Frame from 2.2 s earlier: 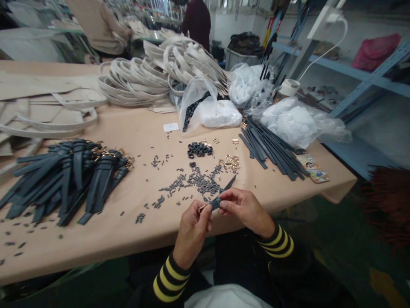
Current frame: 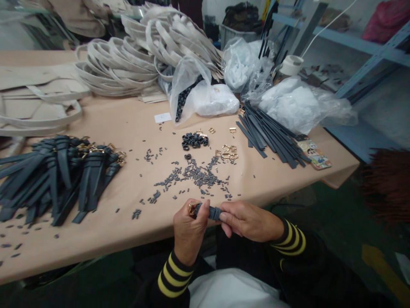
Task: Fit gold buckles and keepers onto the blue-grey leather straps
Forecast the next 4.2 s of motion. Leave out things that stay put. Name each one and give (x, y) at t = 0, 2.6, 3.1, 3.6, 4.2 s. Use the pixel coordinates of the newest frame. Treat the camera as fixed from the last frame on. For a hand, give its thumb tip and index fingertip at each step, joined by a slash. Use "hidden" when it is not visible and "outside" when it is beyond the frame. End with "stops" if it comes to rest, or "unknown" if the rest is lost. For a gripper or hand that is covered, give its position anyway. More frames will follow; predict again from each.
blue-grey leather strap with gold buckle: (215, 213) (26, 167) (19, 174) hidden hidden
blue-grey leather strap: hidden hidden (242, 145) (224, 175) (231, 197)
left hand: (207, 201)/(203, 214) (5, 142)/(18, 142) (8, 145)/(14, 144) (199, 196)/(207, 197) (228, 216)/(226, 231)

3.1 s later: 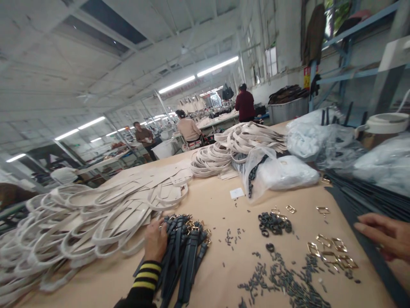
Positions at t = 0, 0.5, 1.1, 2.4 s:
blue-grey leather strap: (365, 242) outside outside outside
left hand: (170, 223)/(170, 220) outside outside outside
right hand: (355, 231)/(351, 229) (368, 296)/(372, 300) outside outside

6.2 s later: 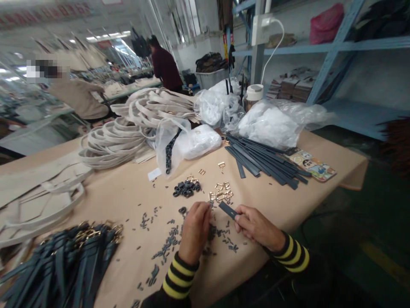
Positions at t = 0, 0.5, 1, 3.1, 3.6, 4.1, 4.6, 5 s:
blue-grey leather strap: (242, 222) (242, 220) (248, 227) (227, 253) (231, 255) (236, 250) (231, 277) (227, 270)
gold buckle: hidden (217, 197) (218, 201) (210, 258) (210, 259) (211, 259) (211, 271) (223, 275)
left hand: (211, 210)/(214, 210) (210, 197)/(211, 199) (213, 203)/(213, 206) (211, 261)/(215, 261) (209, 261)/(212, 268) (209, 265)/(212, 263) (211, 267)/(211, 274) (219, 267)/(217, 267)
right hand: (234, 218)/(235, 223) (231, 212)/(230, 215) (230, 211)/(229, 214) (214, 266)/(213, 274) (219, 266)/(220, 268) (230, 241)/(229, 245) (231, 277)/(228, 274) (229, 279)/(222, 274)

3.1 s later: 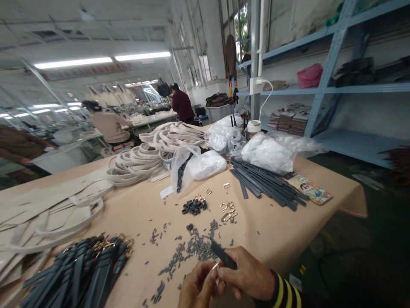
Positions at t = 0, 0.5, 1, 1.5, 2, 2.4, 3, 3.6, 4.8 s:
blue-grey leather strap: (232, 265) (236, 269) (240, 264) (235, 288) (232, 282) (232, 284) (222, 286) (213, 283) (234, 307)
gold buckle: (217, 269) (216, 270) (217, 270) (218, 280) (228, 287) (229, 290) (229, 290) (229, 279) (224, 291)
left hand: (218, 271)/(221, 275) (215, 271)/(218, 280) (216, 273)/(218, 275) (217, 276)/(217, 285) (225, 279)/(223, 281) (226, 288)/(228, 287) (213, 279)/(215, 287) unknown
right hand: (220, 276)/(219, 286) (224, 278)/(226, 282) (234, 255)/(233, 260) (235, 287)/(233, 288) (233, 290)/(228, 285) (230, 292)/(228, 295) (231, 291)/(231, 295) (231, 294)/(229, 273) (230, 299)/(230, 301)

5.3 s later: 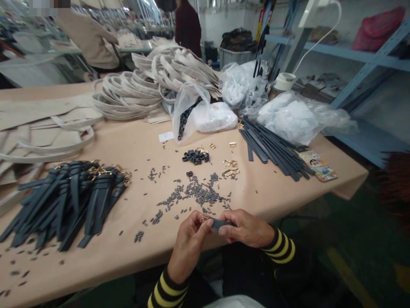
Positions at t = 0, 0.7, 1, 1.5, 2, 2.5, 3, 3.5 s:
blue-grey leather strap: (220, 225) (204, 197) (201, 194) (205, 196) (214, 203) (221, 201) (221, 206) (221, 221)
gold buckle: (205, 220) (186, 199) (183, 197) (186, 205) (198, 217) (197, 215) (196, 212) (202, 217)
dark leather keeper loop: (190, 174) (190, 174) (187, 174) (209, 191) (215, 201) (221, 203) (227, 205) (223, 222)
left hand: (213, 220)/(208, 227) (195, 197)/(194, 207) (192, 193)/(191, 204) (195, 202)/(196, 211) (206, 218)/(206, 228) (208, 217)/(211, 225) (207, 210)/(203, 221) (214, 217)/(210, 224)
right hand: (220, 231)/(224, 234) (198, 187)/(200, 188) (189, 173)/(189, 175) (207, 202)/(211, 199) (210, 220)/(210, 215) (211, 221)/(213, 215) (229, 200)/(226, 191) (227, 224)/(233, 238)

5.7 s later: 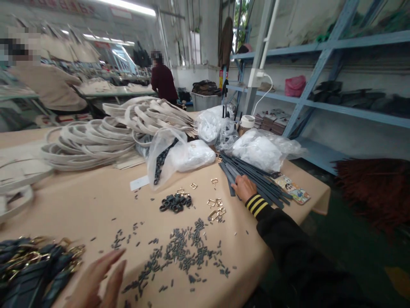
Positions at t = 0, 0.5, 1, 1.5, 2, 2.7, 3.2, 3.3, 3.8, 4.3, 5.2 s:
blue-grey leather strap: (231, 178) (205, 283) (209, 306) (210, 275) (215, 272) outside (232, 298) (222, 293) (211, 286) (221, 259) (219, 290)
dark leather keeper loop: hidden hidden hidden hidden hidden hidden hidden hidden hidden (164, 205) (210, 291)
right hand: (233, 184)/(237, 183) (219, 283)/(224, 285) (219, 307)/outside (247, 269)/(228, 268) (234, 247)/(236, 257) (219, 285)/(220, 299) (215, 289)/(215, 289) (214, 292)/(214, 291) (208, 284)/(211, 285) (210, 250)/(212, 261) (222, 293)/(233, 303)

